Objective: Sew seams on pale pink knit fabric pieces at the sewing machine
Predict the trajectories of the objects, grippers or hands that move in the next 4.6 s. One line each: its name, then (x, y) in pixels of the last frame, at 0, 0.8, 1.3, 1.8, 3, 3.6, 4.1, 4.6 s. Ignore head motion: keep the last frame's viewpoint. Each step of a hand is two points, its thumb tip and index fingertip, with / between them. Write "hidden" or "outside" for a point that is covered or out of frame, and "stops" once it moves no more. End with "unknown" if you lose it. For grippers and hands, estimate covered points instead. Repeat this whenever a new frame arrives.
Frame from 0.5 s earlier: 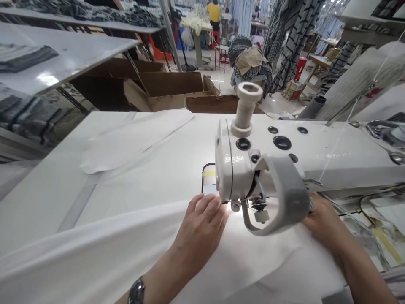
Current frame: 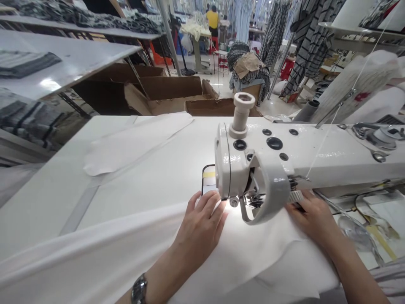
large pale pink knit garment piece: (177, 249) (168, 251) (165, 254) (141, 254) (140, 252) (144, 255) (131, 252) (132, 231)
red and black thread snips: (298, 207) (297, 205) (298, 206) outside (283, 269) (299, 279) (286, 281) (279, 250)
left hand: (223, 210)/(228, 205) (223, 208)/(225, 203) (219, 214)/(222, 203) (205, 191)/(215, 193) (205, 261)/(204, 264) (217, 237)/(229, 225) (217, 265)/(234, 253) (218, 239)/(228, 235)
right hand: (289, 200)/(283, 198) (289, 199)/(287, 196) (292, 200)/(287, 196) outside/(223, 293) outside/(234, 292) outside/(239, 301) (246, 295)/(236, 297) (243, 261)/(233, 263)

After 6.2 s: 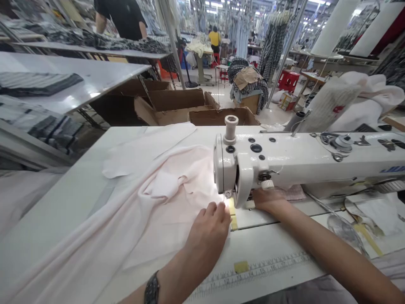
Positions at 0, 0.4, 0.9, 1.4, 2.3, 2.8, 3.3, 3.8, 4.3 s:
large pale pink knit garment piece: (139, 215) (136, 220) (141, 208) (122, 223) (77, 283) (76, 282) (77, 277) (85, 297) (98, 278)
red and black thread snips: hidden hidden hidden hidden hidden hidden (202, 303) (249, 289) hidden
left hand: (222, 218)/(227, 217) (213, 214)/(225, 208) (213, 200)/(219, 201) (192, 203)/(206, 197) outside/(195, 298) outside/(197, 295) (159, 283)/(185, 272) (204, 282)/(212, 265) (206, 286)/(218, 264)

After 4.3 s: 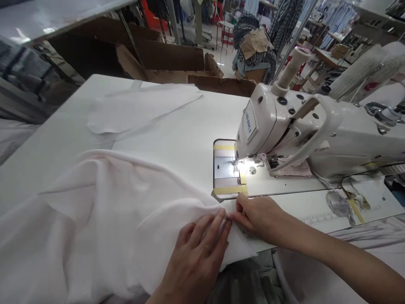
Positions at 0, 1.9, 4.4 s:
large pale pink knit garment piece: (114, 228) (171, 233) (136, 258)
red and black thread snips: hidden (285, 272) (306, 248)
left hand: (223, 238)/(233, 222) (188, 238)/(184, 241) (197, 206)/(201, 202)
right hand: (230, 214)/(240, 213) (295, 269)/(256, 267) (278, 247)/(278, 241)

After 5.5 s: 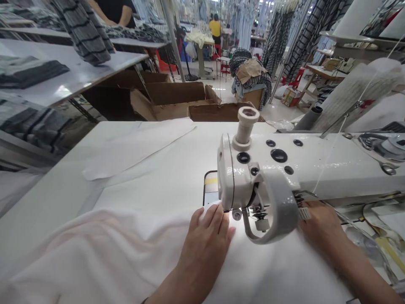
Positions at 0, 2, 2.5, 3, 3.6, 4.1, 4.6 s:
large pale pink knit garment piece: (155, 262) (153, 256) (150, 276) (163, 270) (151, 262) (141, 246) (144, 235)
left hand: (231, 223)/(229, 214) (233, 225)/(226, 203) (115, 270)/(123, 281) (177, 280)/(177, 251) (235, 265)/(235, 231) (226, 282)/(241, 269) (219, 254)/(235, 243)
right hand: (304, 209)/(293, 209) outside/(238, 299) outside/(242, 301) outside outside outside/(244, 301) (244, 287)/(238, 279)

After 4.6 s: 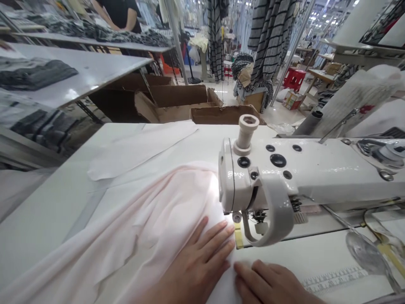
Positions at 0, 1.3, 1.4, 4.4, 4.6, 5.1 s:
large pale pink knit garment piece: (146, 236) (145, 221) (146, 222) hidden (146, 231) (130, 256)
red and black thread snips: hidden (246, 246) (249, 249) hidden hidden (261, 248)
left hand: (219, 257)/(235, 246) (226, 232)/(235, 229) (226, 237)/(236, 233) unknown
right hand: (243, 290)/(237, 283) (247, 229)/(236, 224) (246, 231)/(238, 227) unknown

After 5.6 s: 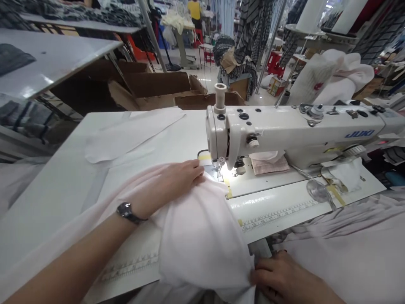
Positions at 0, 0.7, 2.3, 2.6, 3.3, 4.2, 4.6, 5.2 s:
large pale pink knit garment piece: (171, 220) (119, 278) (100, 269) (139, 252) (170, 227) (171, 213) (167, 201) (164, 217)
red and black thread snips: hidden hidden hidden hidden (259, 199) (252, 177) stops
left hand: (202, 173)/(198, 178) (26, 257)/(37, 263) outside (179, 162)/(177, 169) (204, 171)/(205, 173) (217, 191)/(220, 180) (215, 184)/(220, 178) (219, 200)/(225, 197)
right hand: (266, 282)/(257, 286) (206, 200)/(203, 201) outside outside (224, 225)/(218, 210) (226, 208)/(223, 196) (224, 199)/(221, 188) (228, 208)/(234, 205)

